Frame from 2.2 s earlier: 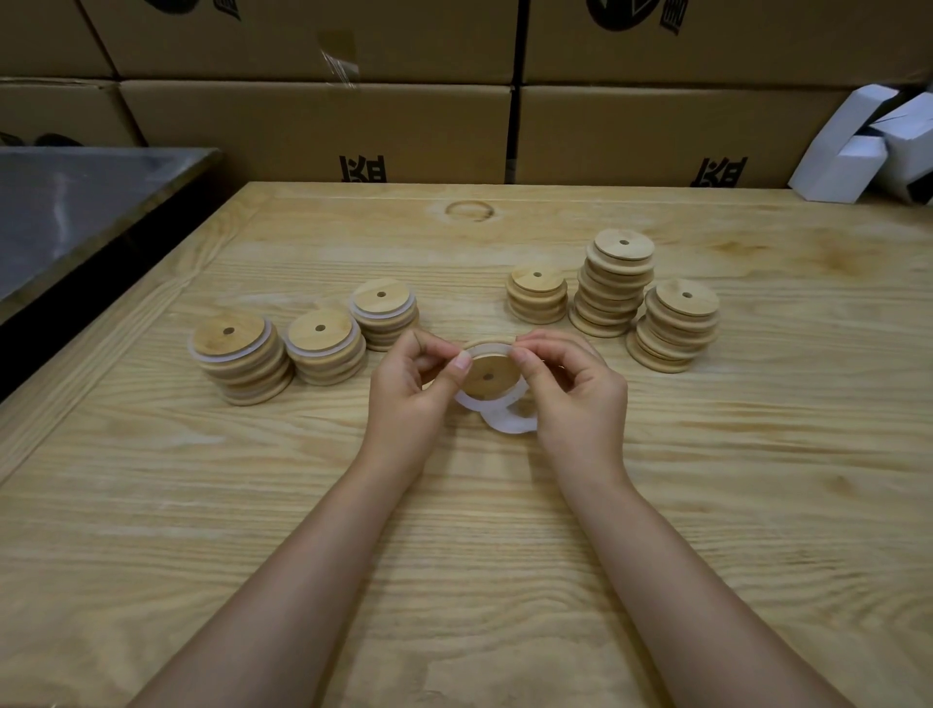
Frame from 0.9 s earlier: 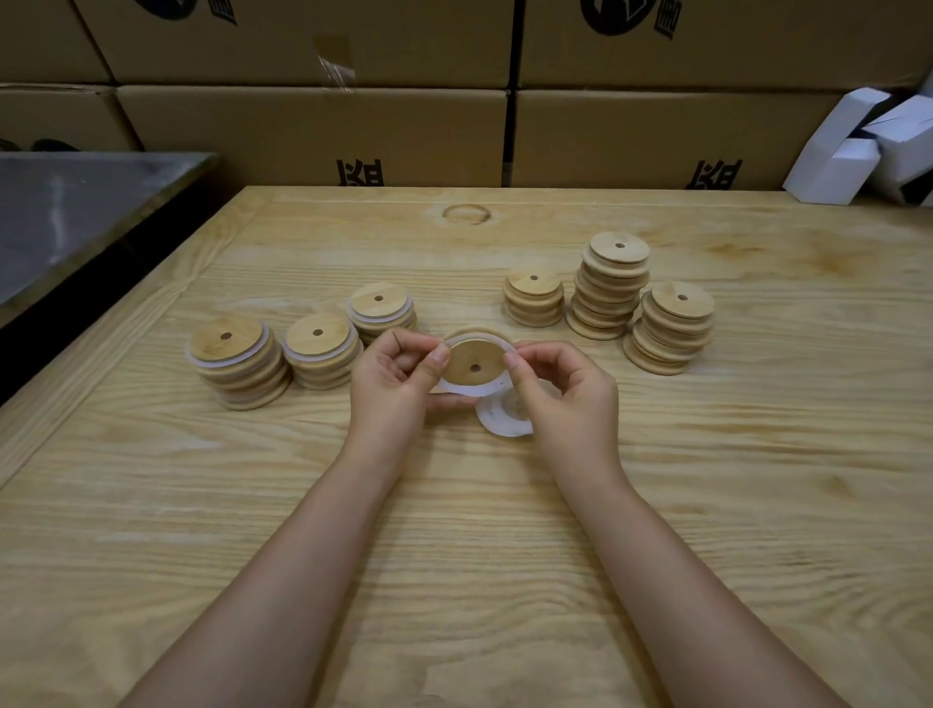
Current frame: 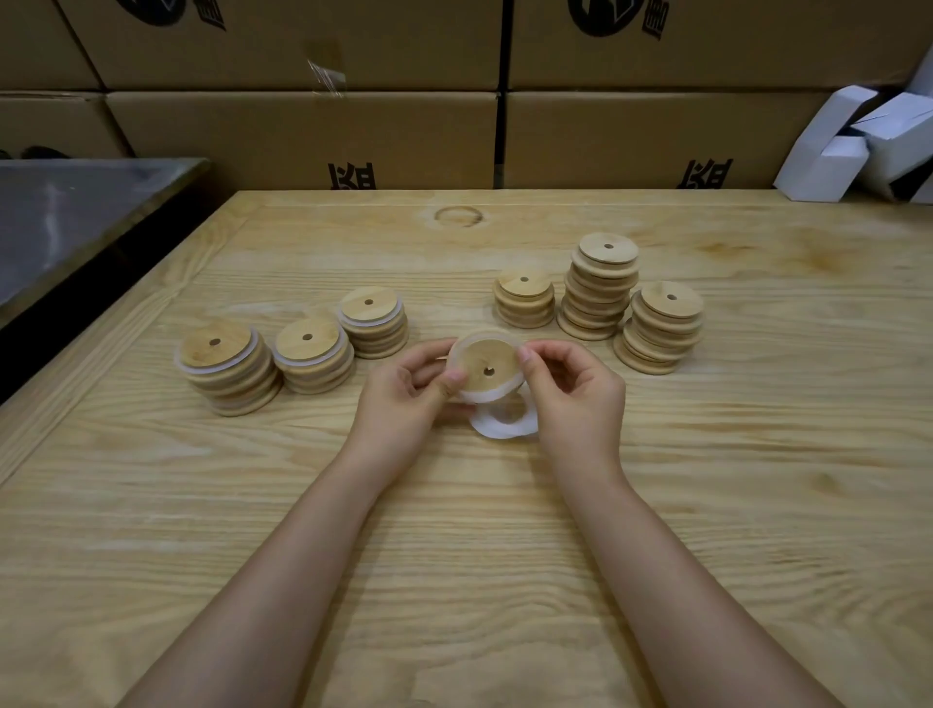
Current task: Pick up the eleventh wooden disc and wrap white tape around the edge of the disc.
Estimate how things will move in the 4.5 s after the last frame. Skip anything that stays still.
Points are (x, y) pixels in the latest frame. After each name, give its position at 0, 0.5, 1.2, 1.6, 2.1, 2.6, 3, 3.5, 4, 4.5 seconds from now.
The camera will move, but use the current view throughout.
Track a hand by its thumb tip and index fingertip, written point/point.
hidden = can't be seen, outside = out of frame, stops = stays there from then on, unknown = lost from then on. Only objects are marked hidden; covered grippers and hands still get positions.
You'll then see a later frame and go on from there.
round wooden disc with center hole: (487, 365) (468, 357) (473, 353) (456, 363) (445, 360) (464, 385) (457, 383) (452, 378) (456, 388) (444, 380)
white tape ring: (485, 368) (468, 363) (473, 359) (456, 368) (446, 364) (465, 387) (457, 384) (454, 381) (456, 388) (444, 380)
left hand: (463, 368)/(465, 341) (445, 362)/(451, 345) (457, 366)/(453, 343) (467, 381)/(450, 350) (452, 372)/(450, 347) (471, 392)/(466, 345) (463, 377)/(442, 349) (449, 368)/(441, 344) (461, 374)/(452, 340) (445, 362)/(443, 339)
right hand: (520, 348)/(521, 349) (498, 353)/(506, 357) (509, 350)/(509, 354) (485, 366)/(490, 361) (482, 364)/(483, 371) (498, 362)/(497, 366) (482, 367)/(487, 366) (486, 365)/(490, 371) (486, 366)/(485, 368) (478, 371)/(478, 370)

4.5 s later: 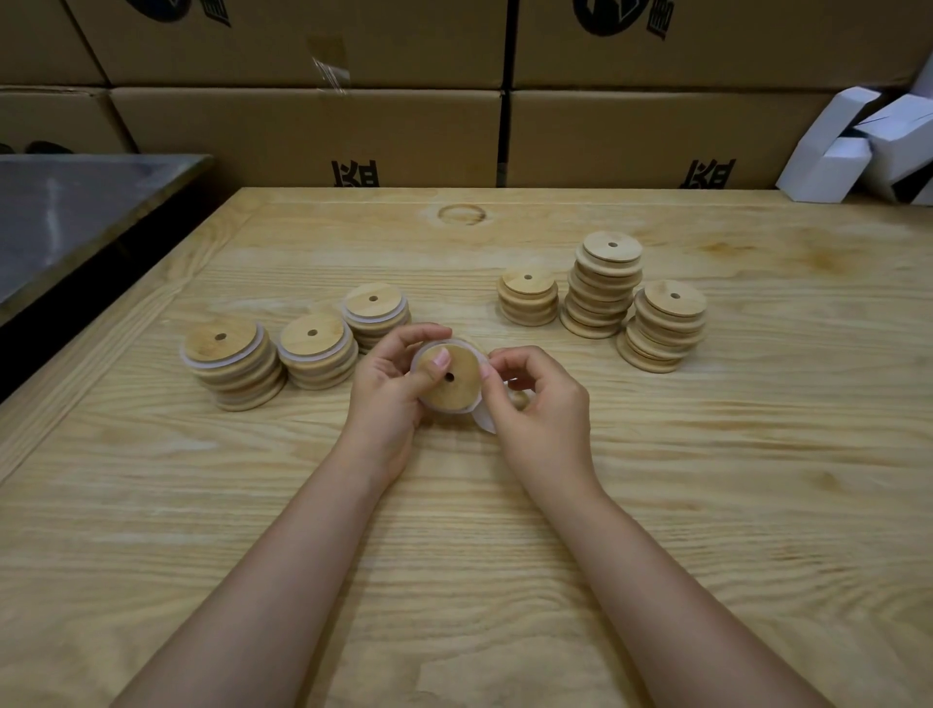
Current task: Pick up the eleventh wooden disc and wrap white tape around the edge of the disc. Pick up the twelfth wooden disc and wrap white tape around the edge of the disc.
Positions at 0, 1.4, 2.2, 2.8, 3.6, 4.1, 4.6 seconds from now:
round wooden disc with center hole: (449, 377) (436, 374) (427, 378) hidden hidden (367, 362) (367, 362)
white tape ring: (449, 377) (438, 378) (432, 384) hidden hidden (364, 369) (364, 369)
round wooden disc with center hole: (674, 299) (674, 299) (674, 299) (674, 299) (666, 325) (569, 309) (464, 348)
left hand: (450, 359)/(448, 335) (434, 356)/(447, 334) (437, 385)/(411, 357) (412, 383)/(404, 354) (419, 384)/(413, 354) (451, 361)/(446, 328) (460, 356)/(450, 332)
right hand: (483, 368)/(482, 366) (476, 383)/(462, 341) (492, 378)/(474, 367) (625, 358)/(688, 289) (661, 360)/(658, 328) (588, 352)/(567, 324) (525, 375)/(508, 364)

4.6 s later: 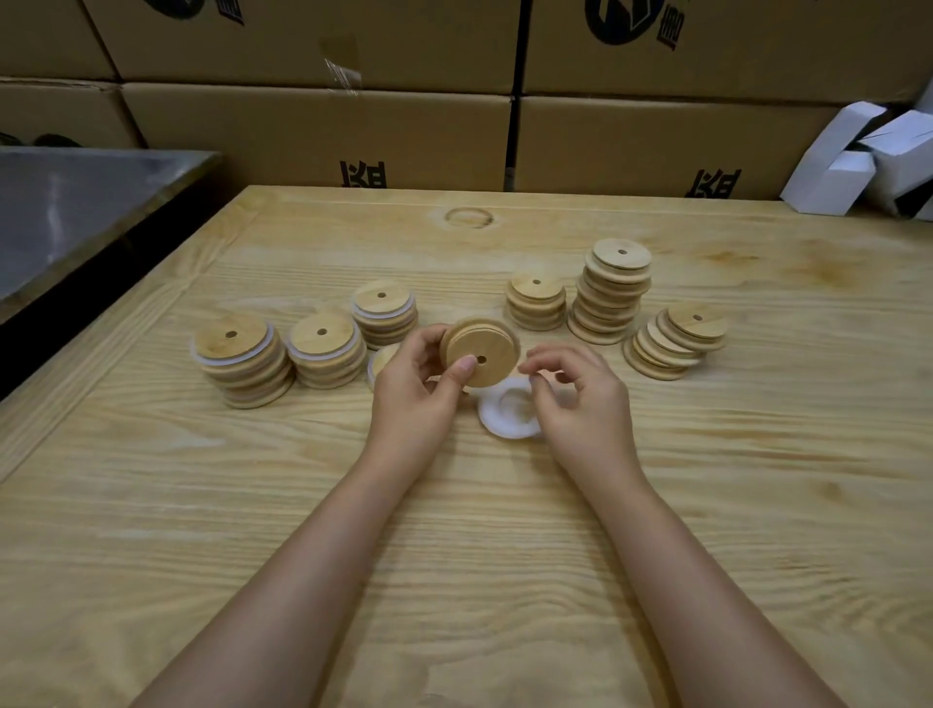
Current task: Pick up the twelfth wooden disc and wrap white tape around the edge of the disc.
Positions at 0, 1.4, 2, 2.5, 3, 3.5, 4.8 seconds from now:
round wooden disc with center hole: (480, 352) (460, 355) (484, 359) (496, 374) (503, 375) (499, 376) (508, 362)
white tape ring: (510, 404) (525, 398) (503, 365) (502, 378) (504, 384) (499, 382) (502, 363)
left hand: (470, 359)/(460, 335) (452, 349)/(441, 323) (468, 357)/(477, 334) (496, 364)/(488, 361) (479, 363)/(472, 368) (473, 360)/(471, 364) (476, 359)/(471, 334)
right hand: (533, 379)/(517, 368) (550, 361)/(554, 363) (529, 357)/(519, 349) (515, 361)/(521, 348) (527, 356)/(524, 352) (525, 357)/(523, 350) (535, 349)/(538, 348)

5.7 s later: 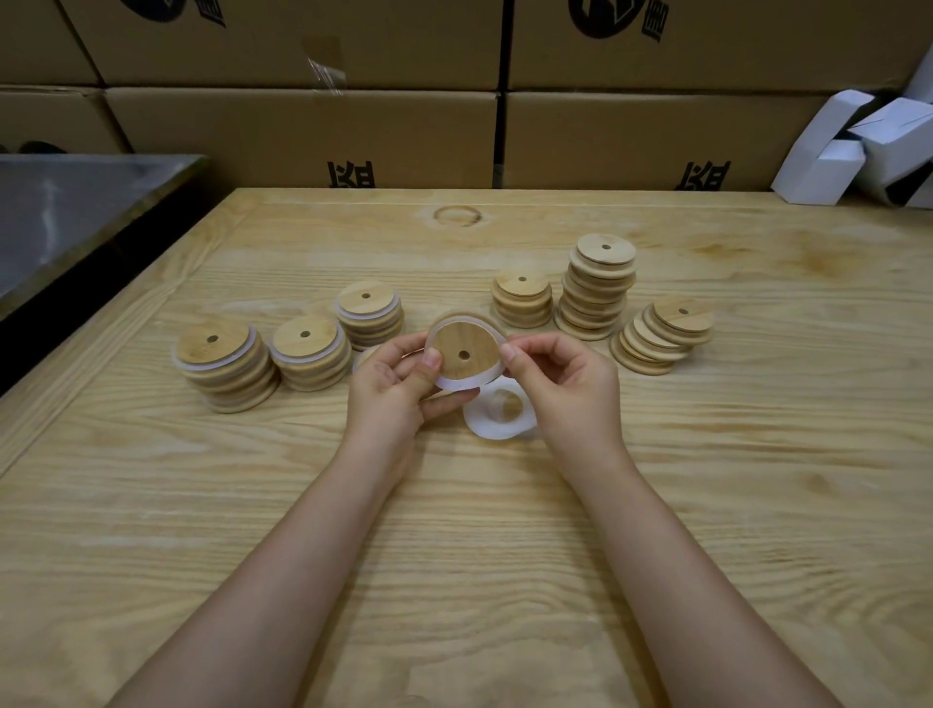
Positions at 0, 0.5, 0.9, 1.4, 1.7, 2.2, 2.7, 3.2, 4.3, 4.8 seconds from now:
round wooden disc with center hole: (465, 347) (489, 355) (470, 364) (469, 362) (471, 354) (469, 356) (476, 375) (467, 367) (457, 358) (451, 367)
white tape ring: (465, 353) (489, 359) (471, 370) (469, 367) (473, 360) (470, 360) (476, 378) (467, 370) (459, 361) (454, 369)
left hand: (436, 348)/(441, 337) (474, 374)/(459, 346) (459, 355)/(463, 343) (455, 353)/(461, 345) (463, 356)/(453, 341) (450, 361)/(448, 341) (473, 367)/(469, 350) (458, 364)/(451, 345) (447, 354)/(442, 340) (438, 349)/(443, 327)
right hand: (502, 347)/(505, 349) (518, 339)/(523, 338) (500, 347)/(503, 347) (500, 346)/(502, 346) (505, 347)/(508, 345) (509, 347)/(506, 352) (505, 348)/(503, 345) (503, 352)/(498, 350) (498, 353)/(503, 360) (504, 355)/(497, 349)

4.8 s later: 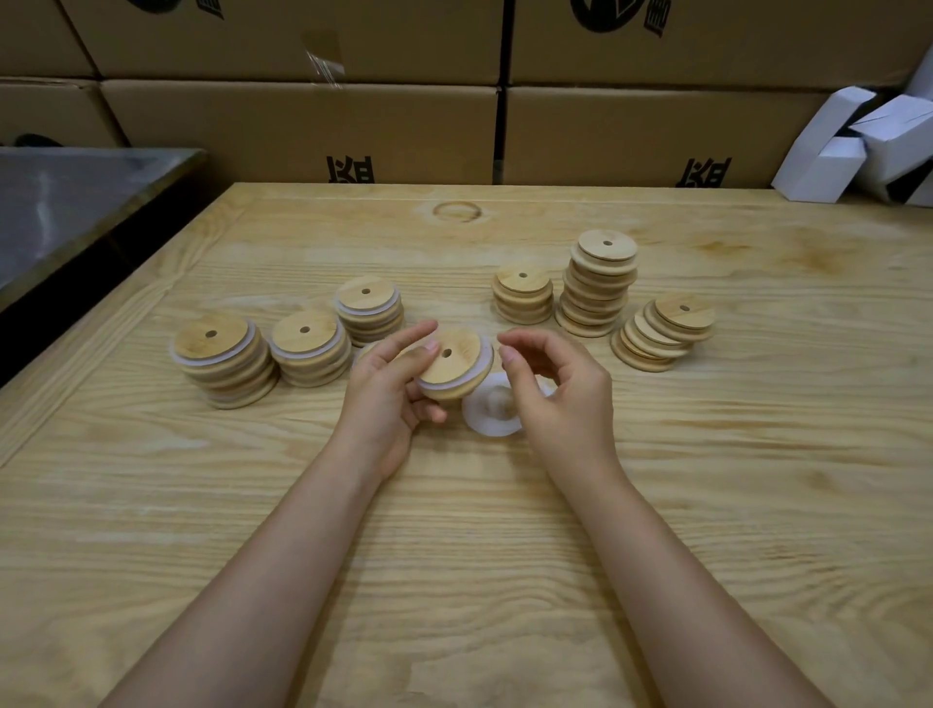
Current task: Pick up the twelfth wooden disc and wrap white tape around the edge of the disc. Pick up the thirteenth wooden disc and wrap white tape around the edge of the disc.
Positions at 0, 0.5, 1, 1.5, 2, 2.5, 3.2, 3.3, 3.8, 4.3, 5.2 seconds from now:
round wooden disc with center hole: (452, 363) (439, 373) (435, 381) (441, 359) (385, 350) (379, 357) (361, 354) stops
white tape ring: (455, 365) (439, 378) (434, 383) (441, 364) (382, 354) (378, 362) (350, 365) stops
round wooden disc with center hole: (682, 312) (682, 312) (682, 312) (682, 312) (682, 312) (682, 312) (682, 312) (675, 311) (663, 306) (459, 360) (444, 358)
left hand: (439, 345)/(444, 323) (437, 352)/(451, 340) (435, 361)/(461, 357) (441, 351)/(442, 325) (429, 353)/(366, 320) (411, 352)/(349, 339) (418, 350)/(417, 357) (418, 351)/(416, 359) (413, 348)/(414, 358) (452, 344)/(470, 344) (437, 342)/(439, 324)
right hand: (505, 351)/(498, 345) (501, 357)/(490, 358) (497, 369)/(484, 367) (519, 355)/(508, 350) (519, 357)/(509, 352) (519, 360)/(510, 352) (635, 309)/(710, 283) (634, 314)/(691, 292) (626, 305)/(710, 277) (455, 387)/(491, 317) (544, 361)/(547, 364)

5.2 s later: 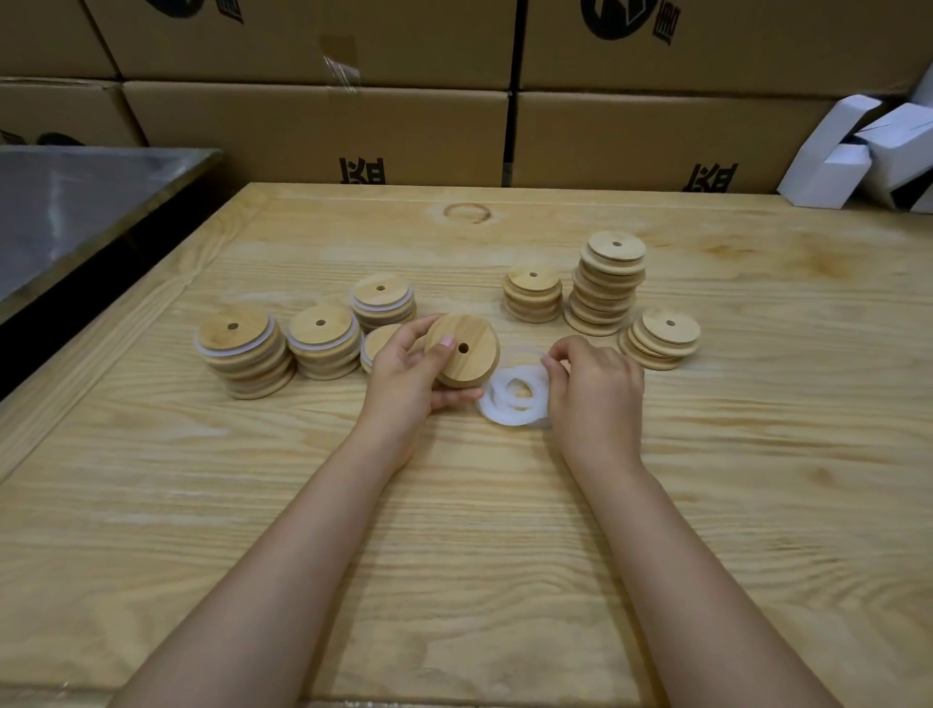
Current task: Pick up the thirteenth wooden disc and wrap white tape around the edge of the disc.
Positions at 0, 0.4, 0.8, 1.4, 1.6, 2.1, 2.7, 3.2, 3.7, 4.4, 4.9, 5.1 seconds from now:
round wooden disc with center hole: (461, 350) (460, 344) (480, 362) (491, 367) (494, 367) (491, 370) (482, 365) (480, 367) (480, 350) (492, 351) (475, 355) (470, 355)
white tape ring: (519, 387) (528, 354) (495, 367) (498, 368) (498, 370) (492, 371) (484, 371) (480, 372) (478, 356) (490, 354) (474, 361) (469, 360)
left hand: (451, 337)/(452, 320) (453, 337)/(451, 311) (471, 355)/(462, 331) (486, 352)/(479, 351) (473, 348)/(470, 351) (461, 353)/(462, 353) (447, 348)/(448, 347) (444, 345)/(446, 348) (445, 340)/(442, 344) (468, 348)/(471, 325) (459, 346)/(462, 333) (452, 341)/(457, 331)
right hand: (554, 357)/(557, 361) (561, 336)/(552, 331) (511, 346)/(514, 348) (516, 342)/(517, 341) (514, 344)/(517, 344) (516, 346)/(514, 347) (509, 349)/(508, 348) (507, 350)/(507, 351) (513, 344)/(514, 344) (523, 339)/(524, 335) (505, 347)/(507, 350) (505, 346)/(505, 349)

